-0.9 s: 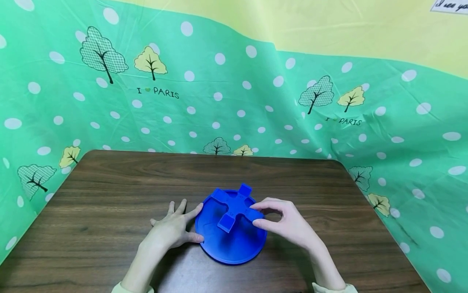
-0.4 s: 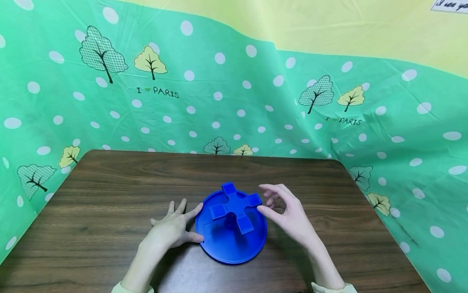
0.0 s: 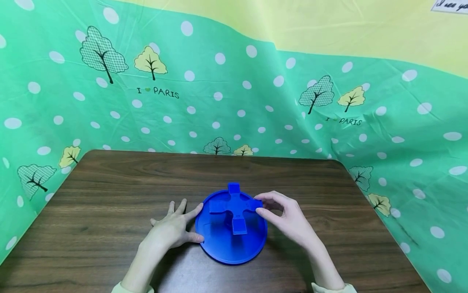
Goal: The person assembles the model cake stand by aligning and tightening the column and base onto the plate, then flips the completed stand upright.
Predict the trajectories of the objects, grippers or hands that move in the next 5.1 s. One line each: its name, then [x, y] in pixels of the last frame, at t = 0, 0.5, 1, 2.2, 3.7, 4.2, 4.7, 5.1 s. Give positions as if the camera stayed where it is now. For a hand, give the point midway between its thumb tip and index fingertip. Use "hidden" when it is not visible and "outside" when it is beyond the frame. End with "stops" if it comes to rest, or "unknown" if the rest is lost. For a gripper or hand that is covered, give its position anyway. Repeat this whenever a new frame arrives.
right hand: [262, 206] [262, 218] [264, 205] [264, 212] [271, 206] [266, 216] stops

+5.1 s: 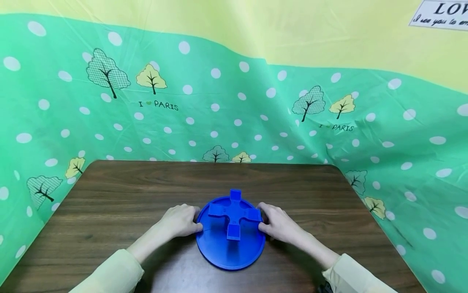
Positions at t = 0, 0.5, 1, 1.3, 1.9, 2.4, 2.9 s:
blue cross-shaped stand base: [235, 212] [236, 210] [235, 198] [234, 192] [233, 203] [232, 213] [232, 211]
round blue cake stand plate: [230, 233] [232, 228] [232, 205] [232, 193] [231, 177] [232, 172] [233, 179]
left hand: [203, 226] [204, 223] [204, 201] [202, 189] [203, 177] stops
right hand: [265, 221] [266, 215] [266, 193] [267, 182] [269, 175] [271, 178] [272, 180]

